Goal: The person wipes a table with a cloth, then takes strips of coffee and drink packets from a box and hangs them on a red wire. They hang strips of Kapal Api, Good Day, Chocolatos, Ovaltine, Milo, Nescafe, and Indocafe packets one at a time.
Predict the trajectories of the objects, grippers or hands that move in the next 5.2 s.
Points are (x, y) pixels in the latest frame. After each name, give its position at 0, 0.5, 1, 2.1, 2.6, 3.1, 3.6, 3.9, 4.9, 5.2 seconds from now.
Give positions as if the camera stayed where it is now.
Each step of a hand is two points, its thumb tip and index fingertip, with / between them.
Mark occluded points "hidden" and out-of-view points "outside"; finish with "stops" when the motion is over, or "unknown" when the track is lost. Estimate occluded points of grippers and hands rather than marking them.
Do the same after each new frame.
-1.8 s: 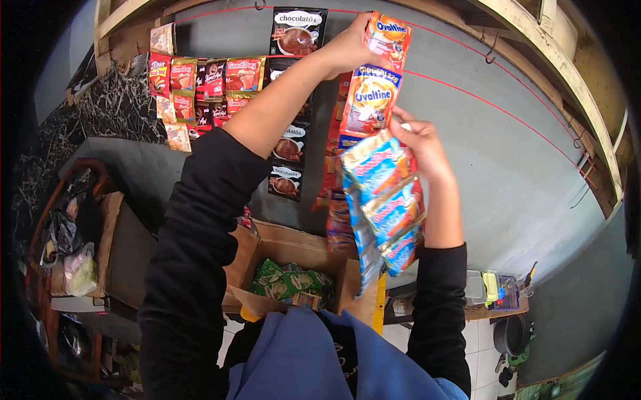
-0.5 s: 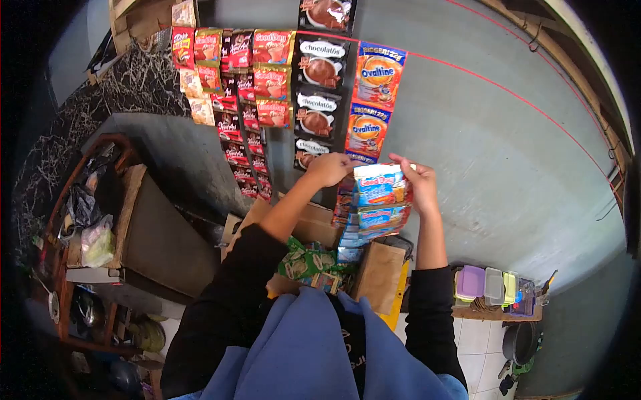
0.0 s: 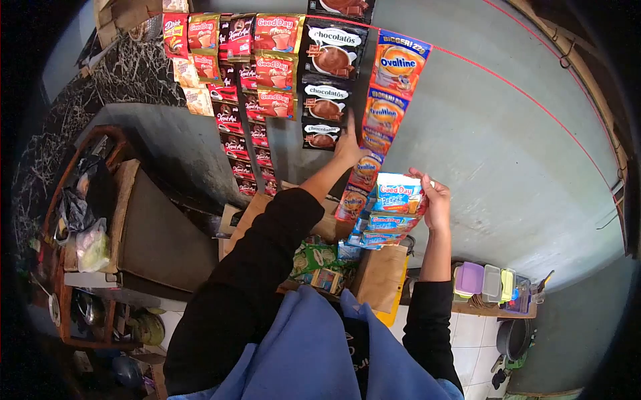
orange Ovaltine packet strip: (381, 125) (390, 136) (385, 146) (337, 110) (309, 100) (317, 118) stops
blue Good Day Freeze packet strip: (389, 215) (380, 235) (374, 232) (320, 168) (303, 168) (326, 224) (377, 238) (333, 235) (390, 202) (402, 95)
left hand: (369, 149)/(348, 111) (366, 161)/(364, 170) (340, 159)/(342, 163) (303, 134)/(317, 131) (285, 163)/(285, 159) (349, 168)/(365, 177) (351, 236)/(382, 169) (287, 191)/(337, 186) (317, 212)/(361, 179) (383, 0)/(421, 11)
right hand: (425, 174)/(412, 174) (416, 213)/(404, 213) (408, 218)/(397, 220) (351, 121)/(345, 129) (339, 125)/(331, 130) (376, 230)/(372, 198) (386, 228)/(391, 219) (408, 204)/(402, 204) (522, 58)/(531, 54) (487, 73)/(500, 61)

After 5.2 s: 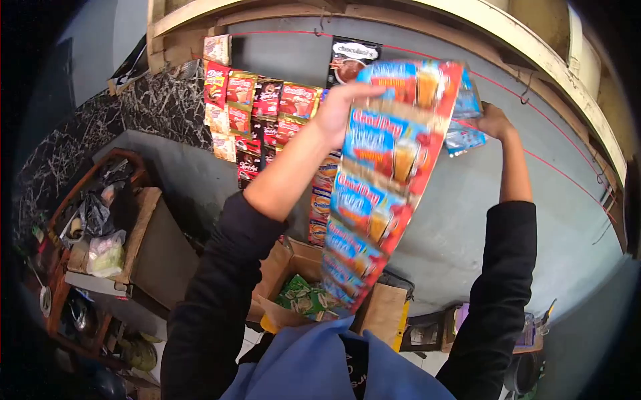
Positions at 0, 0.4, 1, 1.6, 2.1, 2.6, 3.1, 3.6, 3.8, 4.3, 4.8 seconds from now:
orange Ovaltine packet strip: (324, 185) (324, 185) (324, 185) (324, 185) (324, 185) (324, 185) (324, 185) (324, 185) (324, 185) (324, 185) (305, 161)
blue Good Day Freeze packet strip: (391, 150) (436, 149) (420, 176) (391, 194) (381, 168) stops
red and gold Good Day packet strip: (240, 102) (240, 102) (240, 102) (240, 102) (240, 102) (238, 96) (220, 103) (234, 92) (230, 95) stops
dark red Kapal Api packet strip: (248, 160) (248, 160) (248, 160) (248, 160) (248, 160) (248, 160) (248, 160) (246, 134) (237, 130) (230, 126) (224, 126)
dark red Kapal Api packet strip: (268, 152) (268, 152) (268, 152) (268, 152) (268, 152) (268, 152) (268, 152) (268, 152) (268, 152) (271, 133) (258, 129)
left hand: (375, 84)/(401, 87) (438, 70)/(451, 74) (417, 136)/(425, 141) (382, 154)/(380, 147) (210, 84)/(200, 82) (199, 67)/(200, 64) (209, 66)/(209, 56) (219, 66)/(226, 59) (239, 72)/(244, 65) (243, 76)/(247, 71) (264, 84)/(268, 76)
right hand: (464, 124)/(476, 111) (461, 175)/(461, 168) (424, 216)/(426, 212) (409, 160)/(414, 155) (344, 130)/(361, 117) (238, 77)/(245, 72) (225, 69)/(228, 68) (247, 78)/(252, 74) (242, 75)/(249, 70) (275, 85)/(287, 82) (313, 92)/(319, 82)

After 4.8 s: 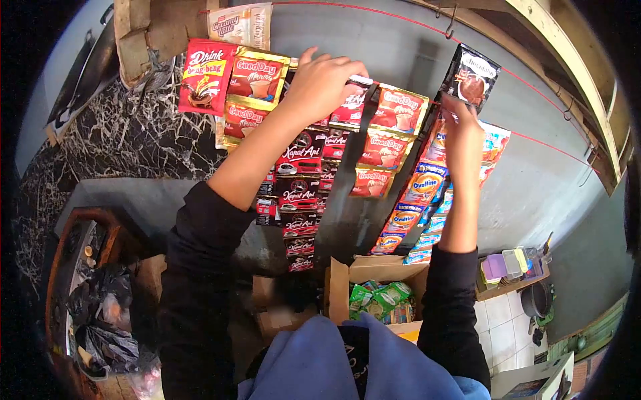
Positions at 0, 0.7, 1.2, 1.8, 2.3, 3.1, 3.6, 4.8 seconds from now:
orange Ovaltine packet strip: (424, 187) (405, 180) (409, 182) (416, 180) (423, 182) (409, 182) stops
blue Good Day Freeze packet strip: (483, 172) (483, 172) (483, 172) (483, 172) (456, 184) (449, 182) (450, 178) (470, 185)
dark red Kapal Api packet strip: (301, 156) (329, 176) stops
dark red Kapal Api packet strip: (335, 148) (326, 170) (334, 199) stops
red and gold Good Day packet strip: (386, 148) (380, 144) (378, 141) (380, 138) (376, 137) (373, 158) stops
left hand: (358, 87)/(360, 74) (389, 87)/(396, 66) (395, 103)/(398, 83) (380, 100)/(376, 76) (378, 102)/(377, 80) (424, 112)/(418, 101) (423, 117)/(423, 92) (376, 302)/(368, 293)
right hand: (444, 110)/(448, 97) (431, 109)/(435, 102) (437, 110)/(439, 103) (442, 100)/(443, 97) (482, 126)/(485, 123) (477, 130)/(487, 119) (479, 135)/(491, 124) (415, 300)/(419, 291)

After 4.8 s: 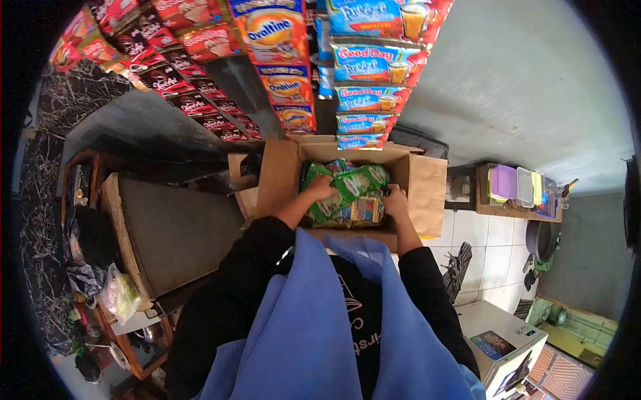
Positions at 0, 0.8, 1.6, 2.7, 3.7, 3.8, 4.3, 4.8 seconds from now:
green Chocolatos packet strip: (348, 187) (347, 187) (322, 181) (519, 189) hidden hidden hidden hidden
blue and gold Good Day Coolin packet strip: (365, 210) (360, 208) (390, 204) (543, 201) hidden hidden hidden (602, 189)
left hand: (334, 190)/(329, 177) (339, 222)/(323, 191) (292, 166)/(310, 169) (535, 210)/(535, 175) unknown
right hand: (380, 198)/(390, 186) (359, 220)/(369, 195) (389, 208)/(388, 204) (535, 184)/(521, 169) unknown

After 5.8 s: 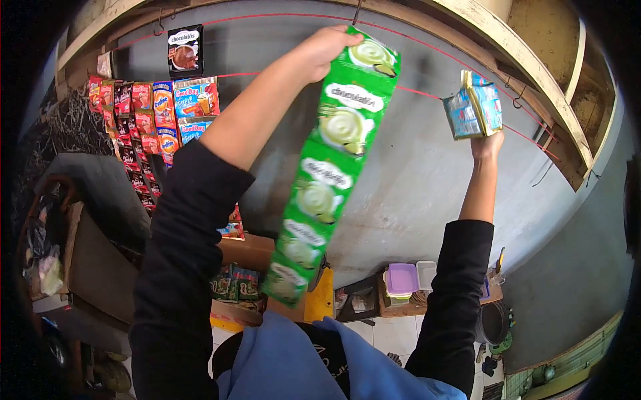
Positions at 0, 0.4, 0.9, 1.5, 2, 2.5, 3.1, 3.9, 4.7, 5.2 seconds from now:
green Chocolatos packet strip: (343, 135) (375, 138) (378, 156) (247, 169) stops
blue and gold Good Day Coolin packet strip: (474, 108) (421, 128) (424, 91) (404, 127) (355, 137) (262, 113) (250, 113) (238, 141) stops
left hand: (363, 32)/(362, 32) (386, 85)/(380, 63) (396, 67)/(388, 73) (369, 118)/(359, 102) (331, 139)/(331, 135) (221, 34)/(247, 52) (234, 95)/(242, 94) (212, 205)/(218, 200) (216, 288)/(224, 278) (213, 292)/(208, 273)
right hand: (495, 114)/(486, 101) (439, 112)/(421, 105) (445, 90)/(428, 80) (430, 111)/(420, 106) (392, 113)/(388, 97) (276, 68)/(277, 61) (261, 70)/(282, 62) (237, 176)/(236, 167) (232, 306)/(235, 285) (233, 303)/(238, 282)

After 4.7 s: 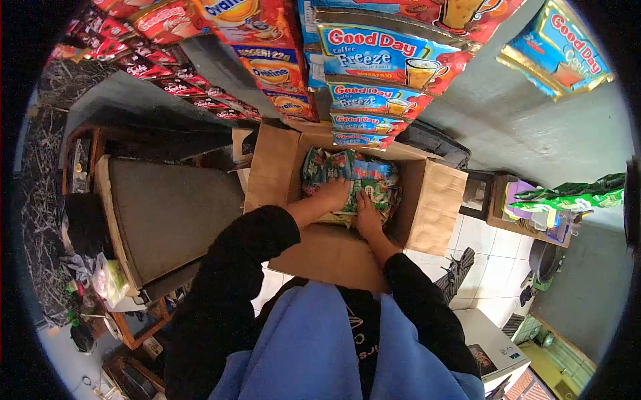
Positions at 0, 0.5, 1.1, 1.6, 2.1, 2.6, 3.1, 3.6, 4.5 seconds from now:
green Milo packet strip: (353, 195) (345, 197) (325, 190) (310, 205) (336, 209) (427, 172) hidden (553, 87) (600, 212)
blue Nescafe packet strip: (371, 171) (371, 171) (371, 171) (364, 171) (383, 182) (532, 229) (565, 262) (494, 224) hidden
left hand: (337, 204)/(345, 184) (330, 207)/(321, 181) (278, 178)/(259, 162) (252, 179)/(244, 150) (285, 196)/(283, 180) (586, 208)/(613, 126) unknown
right hand: (354, 219)/(359, 192) (357, 219)/(365, 189) (388, 203)/(397, 199) (367, 173)/(375, 159) (395, 182)/(399, 178) (544, 213)/(563, 199) (570, 254)/(573, 243) (537, 212)/(505, 193) unknown

